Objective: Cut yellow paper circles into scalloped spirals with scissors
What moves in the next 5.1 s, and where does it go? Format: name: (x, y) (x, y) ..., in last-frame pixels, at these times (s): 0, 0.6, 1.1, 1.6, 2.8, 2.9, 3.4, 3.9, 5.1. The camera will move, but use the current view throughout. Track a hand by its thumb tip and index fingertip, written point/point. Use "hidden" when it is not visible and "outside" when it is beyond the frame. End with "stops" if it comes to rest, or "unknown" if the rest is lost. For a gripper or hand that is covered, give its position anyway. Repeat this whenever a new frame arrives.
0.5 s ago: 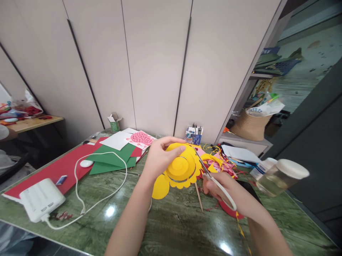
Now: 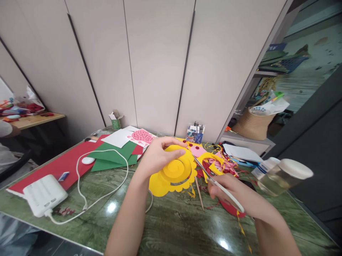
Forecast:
yellow scalloped paper spiral: (176, 168) (169, 176) (169, 178) (165, 182) (170, 175) (175, 170) (194, 164) stops
white-handled scissors: (215, 183) (217, 192) (215, 194) (212, 197) (214, 192) (215, 186) (221, 182) (222, 182) (218, 182)
left hand: (185, 151)/(187, 148) (182, 162)/(186, 160) (185, 165)/(189, 163) (181, 172)/(187, 171) (184, 164)/(189, 161) (186, 156)/(189, 153) (196, 146)/(195, 142) stops
right hand: (210, 187)/(217, 201) (208, 199)/(221, 209) (206, 200)/(219, 209) (205, 207)/(215, 214) (206, 199)/(215, 209) (209, 191)/(211, 204) (217, 182)/(208, 199) (215, 180)/(208, 194) (204, 180)/(206, 192)

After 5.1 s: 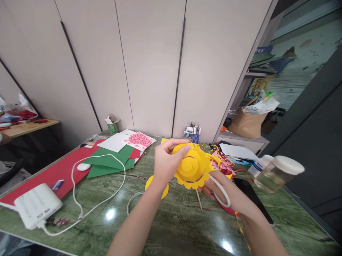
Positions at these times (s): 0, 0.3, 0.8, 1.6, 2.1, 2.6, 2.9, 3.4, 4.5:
yellow scalloped paper spiral: (191, 166) (189, 166) (185, 167) (185, 168) (180, 169) (172, 174) (168, 177) (175, 161) (167, 172)
white-handled scissors: (213, 182) (212, 182) (214, 182) (215, 183) (212, 183) (210, 185) (209, 187) (210, 180) (209, 190)
left hand: (190, 146)/(189, 142) (189, 146)/(189, 143) (188, 149)/(188, 145) (187, 150)/(188, 145) (184, 151)/(186, 148) (179, 157)/(185, 155) (178, 160)/(184, 160) (178, 146)/(179, 142) (176, 157)/(180, 156)
right hand: (200, 181)/(201, 193) (201, 179)/(202, 194) (203, 180)/(204, 195) (201, 179)/(210, 192) (202, 182)/(205, 195) (202, 188)/(211, 200) (198, 191)/(212, 204) (198, 182)/(209, 194) (200, 194)/(215, 204)

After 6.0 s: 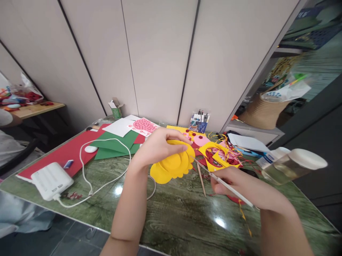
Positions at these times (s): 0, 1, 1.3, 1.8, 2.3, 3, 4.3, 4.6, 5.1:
yellow scalloped paper spiral: (175, 159) (207, 150) (207, 149) (207, 150) (202, 149) (195, 151) (181, 163) (178, 165) (175, 169)
white-handled scissors: (221, 181) (229, 173) (229, 173) (228, 173) (230, 173) (230, 172) (226, 178) (223, 181) (222, 185)
left hand: (186, 146)/(191, 146) (205, 131)/(202, 128) (205, 132)/(202, 129) (204, 131)/(201, 128) (203, 132)/(201, 126) (199, 134)/(200, 130) (195, 149)/(198, 147) (194, 152)/(198, 151) (192, 158)/(196, 159)
right hand: (210, 187)/(220, 196) (223, 168)/(207, 178) (221, 167)/(212, 180) (219, 168)/(212, 181) (221, 169)/(215, 183) (224, 173)/(221, 188) (222, 183)/(226, 196) (216, 187)/(226, 198) (217, 194)/(226, 202)

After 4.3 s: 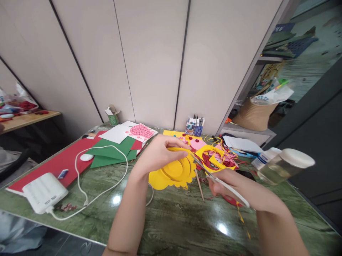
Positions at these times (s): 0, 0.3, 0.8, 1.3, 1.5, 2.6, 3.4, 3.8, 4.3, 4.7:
yellow scalloped paper spiral: (175, 168) (172, 170) (170, 174) (168, 175) (167, 175) (183, 152) (192, 153) (193, 156) stops
white-handled scissors: (218, 181) (217, 184) (216, 188) (215, 189) (214, 190) (220, 174) stops
left hand: (188, 153)/(191, 151) (187, 156)/(190, 156) (185, 162)/(190, 163) (184, 165)/(189, 169) (183, 167)/(188, 171) (189, 141)/(186, 147) (193, 136)/(192, 144) (196, 137)/(192, 147) (196, 137)/(197, 146) (195, 137)/(196, 148)
right hand: (213, 185)/(220, 198) (209, 190)/(220, 200) (211, 196)/(220, 204) (213, 198)/(214, 206) (212, 199)/(212, 207) (215, 177)/(215, 192) (216, 172)/(207, 187) (215, 172)/(205, 186) (212, 170)/(203, 184) (212, 171)/(206, 185)

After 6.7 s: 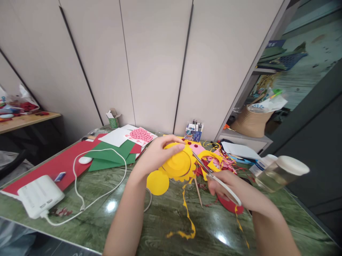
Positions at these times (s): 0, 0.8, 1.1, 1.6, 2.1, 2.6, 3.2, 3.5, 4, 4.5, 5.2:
yellow scalloped paper spiral: (178, 161) (180, 158) (181, 158) (181, 155) (179, 155) (185, 158) (182, 162) (179, 165) (174, 170) (171, 175) (167, 178)
white-handled scissors: (215, 178) (217, 178) (217, 179) (214, 177) (218, 179) (218, 179) (216, 179) (216, 181) (216, 187) (216, 193) (214, 196)
left hand: (184, 146)/(185, 149) (182, 143)/(179, 149) (184, 142)/(182, 148) (183, 138)/(182, 144) (181, 138)/(179, 144) (187, 141)/(185, 146) (186, 146)/(183, 153) (183, 149)/(181, 156) (181, 155)/(181, 162) (182, 161)/(178, 168) (178, 167)/(176, 174)
right hand: (208, 182)/(214, 197) (208, 178)/(210, 192) (214, 181)/(209, 197) (210, 177)/(205, 193) (222, 184)/(211, 200) (218, 180)/(208, 197) (212, 181)/(208, 196) (211, 183)/(210, 199) (210, 194)/(219, 206) (209, 201)/(222, 212) (211, 206)/(214, 214)

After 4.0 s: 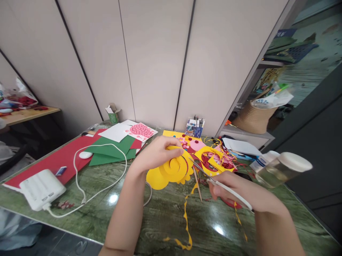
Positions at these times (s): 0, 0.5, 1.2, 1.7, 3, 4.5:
yellow scalloped paper spiral: (174, 166) (171, 171) (167, 173) (172, 166) (197, 154) (185, 158)
white-handled scissors: (217, 183) (217, 188) (215, 192) (216, 184) (220, 174) (217, 175)
left hand: (181, 151)/(182, 158) (182, 157)/(179, 164) (178, 163)/(176, 169) (183, 153)/(181, 159) (195, 136)/(193, 143) (187, 143)/(184, 151)
right hand: (211, 190)/(219, 201) (210, 197)/(223, 207) (211, 202)/(215, 209) (208, 192)/(215, 202) (215, 169)/(207, 185) (214, 179)/(215, 195)

